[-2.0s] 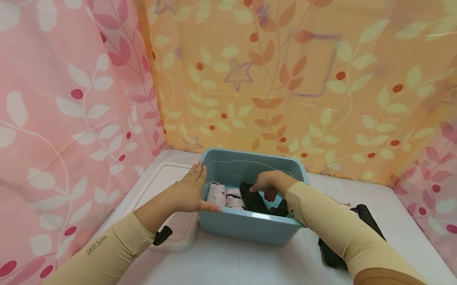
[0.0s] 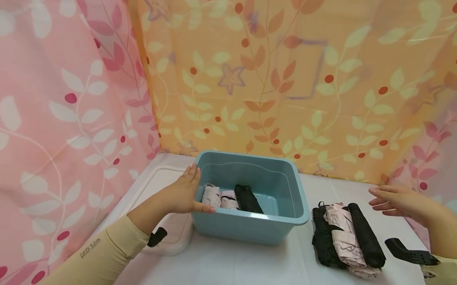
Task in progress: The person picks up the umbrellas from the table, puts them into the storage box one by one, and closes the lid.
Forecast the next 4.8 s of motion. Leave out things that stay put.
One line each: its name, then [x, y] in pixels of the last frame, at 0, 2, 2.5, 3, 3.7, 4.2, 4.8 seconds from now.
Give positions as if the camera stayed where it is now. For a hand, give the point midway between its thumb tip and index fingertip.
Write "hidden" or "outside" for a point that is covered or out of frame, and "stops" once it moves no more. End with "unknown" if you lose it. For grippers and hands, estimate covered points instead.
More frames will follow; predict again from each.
black flat umbrella in sleeve: [366, 235] hidden hidden hidden [306, 170] [281, 176] [272, 187]

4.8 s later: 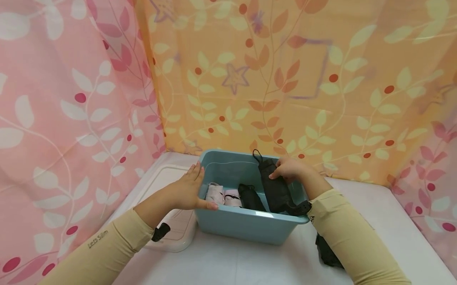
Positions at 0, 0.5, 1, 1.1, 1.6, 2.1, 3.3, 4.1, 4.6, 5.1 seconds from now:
black flat umbrella in sleeve: [275, 186] [271, 193] [265, 200] stops
pink folded umbrella: [349, 237] [349, 237] [349, 237] [349, 237] [349, 237] [349, 237] [349, 237] [343, 232] stops
right hand: [271, 177] [275, 181] [274, 175] [274, 174] [285, 161] [336, 170] [353, 227] [350, 228] stops

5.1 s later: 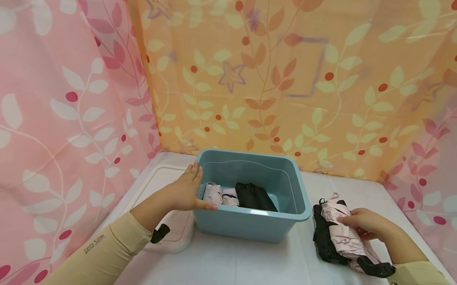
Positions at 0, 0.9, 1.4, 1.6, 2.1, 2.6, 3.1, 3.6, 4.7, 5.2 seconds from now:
pink folded umbrella: [342, 228] [343, 223] [339, 196] [337, 185] [310, 167] [273, 163] [248, 164] [232, 170] [216, 179] [226, 191]

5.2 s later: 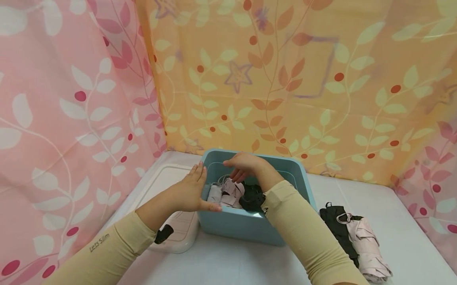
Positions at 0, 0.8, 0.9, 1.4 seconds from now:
right hand: [224, 166] [234, 160] [238, 158] [264, 153]

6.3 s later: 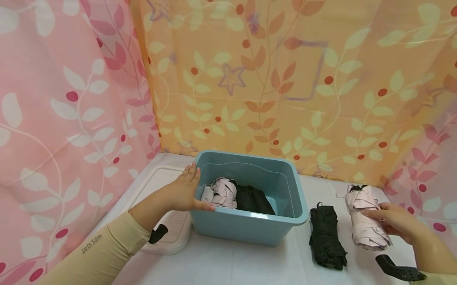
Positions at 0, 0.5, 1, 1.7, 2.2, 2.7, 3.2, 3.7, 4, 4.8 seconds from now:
pink folded umbrella: [354, 214] [350, 187] [309, 168] [272, 165] [258, 169] [254, 175] [243, 192] stops

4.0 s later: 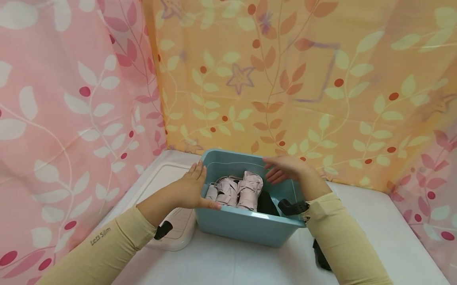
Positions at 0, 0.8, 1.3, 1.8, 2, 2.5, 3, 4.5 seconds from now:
black ruffled folded umbrella: [321, 255] [321, 255] [321, 255] [321, 255] [321, 255] [321, 255] [336, 241] [347, 187]
right hand: [263, 164] [320, 166] [345, 189] [348, 215] [346, 224] [338, 236] [337, 232] [346, 176]

